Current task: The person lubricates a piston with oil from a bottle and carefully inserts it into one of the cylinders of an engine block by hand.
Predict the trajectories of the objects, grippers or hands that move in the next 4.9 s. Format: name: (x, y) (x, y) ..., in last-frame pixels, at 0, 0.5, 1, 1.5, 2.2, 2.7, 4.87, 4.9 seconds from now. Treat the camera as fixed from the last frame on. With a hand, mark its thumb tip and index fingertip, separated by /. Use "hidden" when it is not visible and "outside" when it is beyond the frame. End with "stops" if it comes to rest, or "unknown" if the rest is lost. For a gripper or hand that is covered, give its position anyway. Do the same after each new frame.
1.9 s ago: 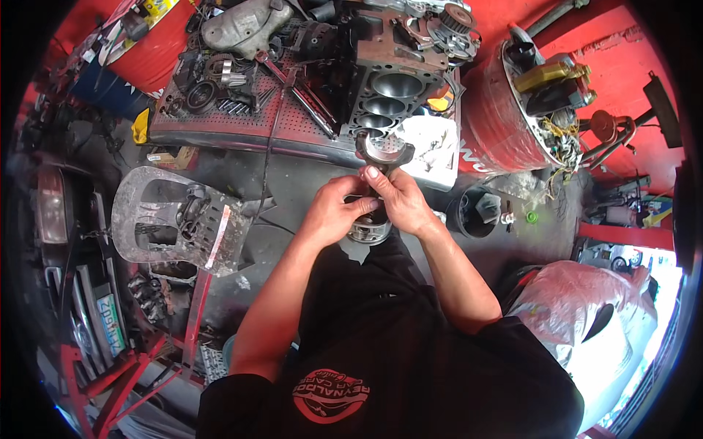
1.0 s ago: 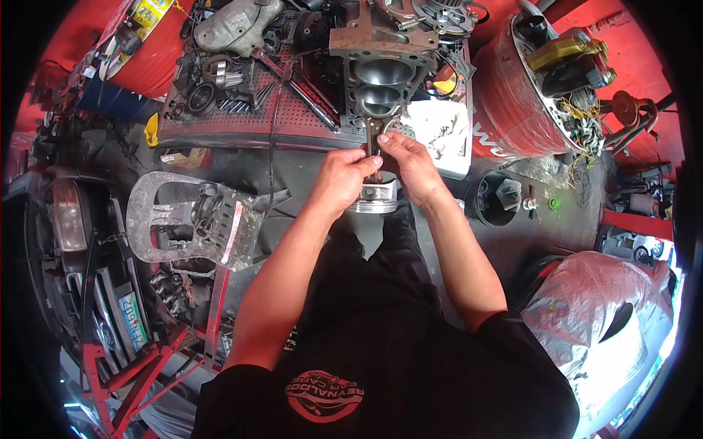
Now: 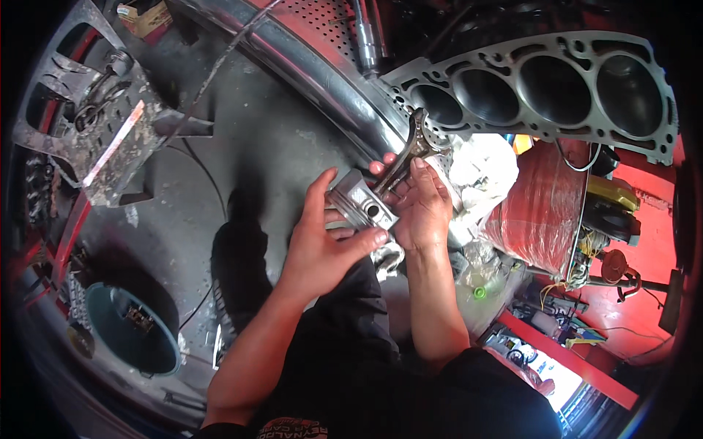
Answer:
piston with connecting rod: (373, 198) (377, 170) (409, 236) (408, 237) (372, 145) (364, 147) (361, 161) (363, 158)
left hand: (381, 234)/(333, 174) (376, 205)/(353, 155) (408, 123)/(431, 97) (398, 105)/(394, 100) (382, 183)/(332, 132) (372, 182)/(332, 130) (365, 200)/(335, 141) (364, 200)/(334, 141)
right hand: (419, 159)/(404, 159) (429, 142)/(409, 130) (458, 225)/(451, 205) (455, 224)/(449, 217) (419, 116)/(402, 113) (416, 122)/(408, 124) stops

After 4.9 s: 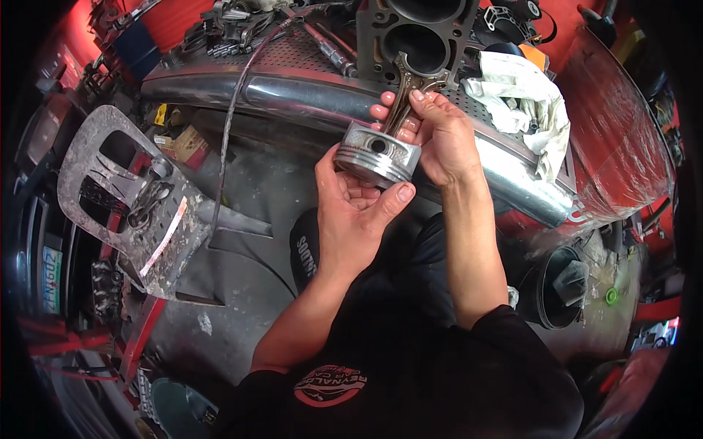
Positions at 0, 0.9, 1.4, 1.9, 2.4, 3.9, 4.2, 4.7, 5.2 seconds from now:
piston with connecting rod: (382, 146) (390, 136) (394, 129) (395, 109) (405, 89) (422, 53) (415, 60) stops
left hand: (402, 185)/(347, 146) (386, 158)/(362, 138) (371, 149)/(367, 130) (360, 118)/(375, 115) (408, 101)/(371, 88) (442, 73)/(366, 43) (436, 77)/(362, 47) (432, 76)/(363, 45) (436, 76)/(368, 47)
right hand: (415, 89)/(407, 97) (422, 81)/(419, 90) (422, 72)/(411, 78) (418, 63)/(399, 66) (426, 55)/(419, 65) (440, 71)/(423, 68) (429, 85)/(430, 76) (428, 92)/(428, 75) (426, 91)/(431, 72)

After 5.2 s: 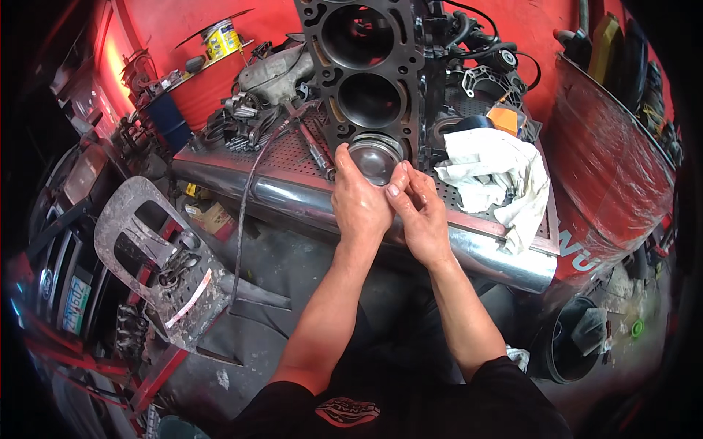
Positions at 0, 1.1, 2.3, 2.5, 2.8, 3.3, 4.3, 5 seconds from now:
gold oil bottle: (604, 46) (604, 46) (604, 46) (604, 46) (604, 46) (604, 46) (608, 54) (291, 131)
long dark cable with metal end bracket: (246, 189) (246, 189) (271, 160) (245, 169) (241, 192) (262, 208) hidden (260, 169)
left hand: (402, 168)/(343, 149) (380, 170)/(355, 145) (295, 127)/(296, 133) (268, 133)/(268, 135) (255, 146)/(254, 149) (293, 183)/(289, 171) (616, 77)/(594, 53) (258, 191)/(271, 126)
right hand: (389, 188)/(400, 164) (400, 176)/(410, 160) (363, 221)/(402, 176) (399, 199)/(399, 195) (454, 249)/(468, 236) (562, 188)/(585, 201) (634, 207)/(637, 206) (389, 202)/(393, 183)

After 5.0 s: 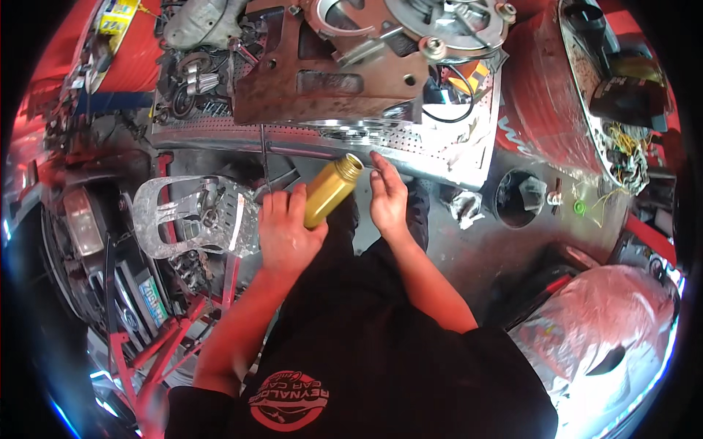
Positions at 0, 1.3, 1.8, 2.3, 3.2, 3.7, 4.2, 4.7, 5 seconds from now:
gold oil bottle: (324, 194) (288, 191) (272, 194) (274, 191) (279, 198) (273, 201) (277, 195) (342, 216) (594, 76)
left hand: (319, 221)/(304, 185) (292, 219)/(297, 179) (281, 222)/(294, 184) (278, 219)/(286, 181) (282, 217)/(260, 194) (276, 219)/(253, 197) (279, 213)/(259, 192) (341, 231)/(323, 201) (587, 106)/(576, 62)
right hand: (375, 174)/(374, 154) (344, 200)/(338, 188) (341, 198)/(331, 192) (340, 194)/(335, 186) (400, 150)/(388, 144) (403, 142)/(395, 139) (355, 172)/(344, 147) (388, 181)/(398, 151) (473, 208)/(483, 200)

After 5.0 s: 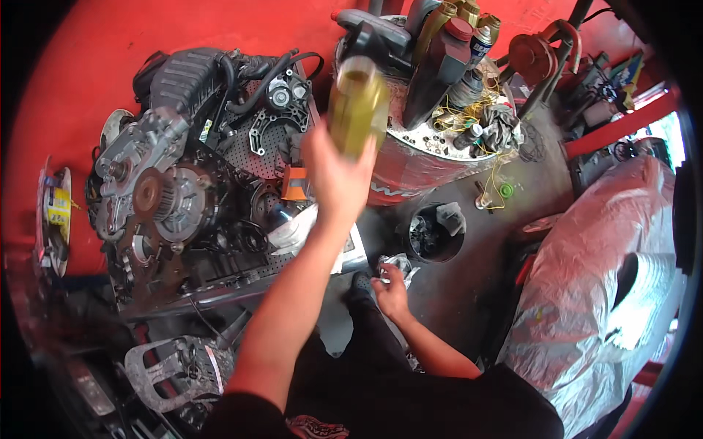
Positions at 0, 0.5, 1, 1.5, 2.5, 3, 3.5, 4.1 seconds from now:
gold oil bottle: (356, 110) (362, 103) (368, 97) (373, 92) stops
left hand: (369, 141)/(327, 120) (404, 80)/(374, 47) (283, 317)/(269, 304) (252, 288)/(232, 278) (236, 275)/(230, 274) (244, 275)/(232, 267) (234, 274)/(229, 268) (242, 272)/(203, 284)
right hand: (372, 281)/(380, 267) (403, 262)/(411, 249) (300, 287)/(304, 268) (261, 281)/(268, 260) (261, 267)/(261, 260) (256, 267)/(259, 257) (258, 269)/(257, 263) (261, 267)/(261, 259)

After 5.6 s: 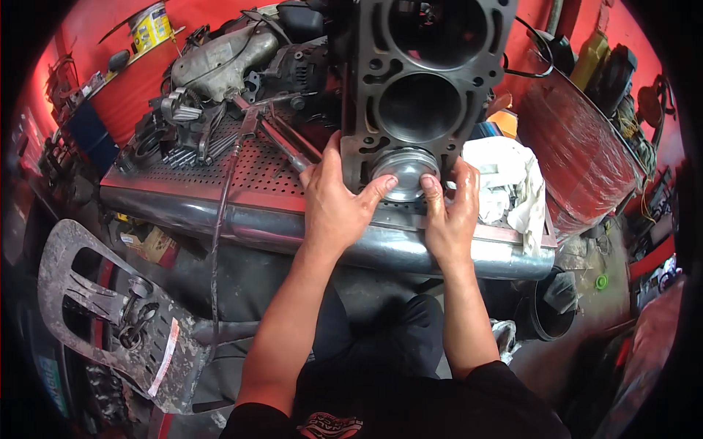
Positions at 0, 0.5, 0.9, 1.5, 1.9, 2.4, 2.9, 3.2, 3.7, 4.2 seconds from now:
piston with connecting rod: (404, 173) (411, 171) (418, 175) (410, 174) (400, 168) (396, 169) (415, 169) (403, 170) (396, 172) (394, 174)
left hand: (393, 181)/(339, 134) (396, 186)/(340, 133) (405, 186)/(347, 136) (396, 202)/(382, 155) (392, 178)/(413, 141) (384, 195)/(405, 144) (408, 183)/(417, 145) (389, 189)/(405, 142) (373, 193)/(399, 141) (371, 195)/(400, 145)
right hand: (421, 178)/(449, 156) (429, 176)/(454, 157) (442, 177)/(462, 168) (423, 187)/(435, 181) (404, 186)/(418, 180) (407, 195)/(415, 185) (420, 192)/(431, 181) (414, 187)/(424, 178) (412, 189)/(422, 183) (409, 193)/(420, 186)

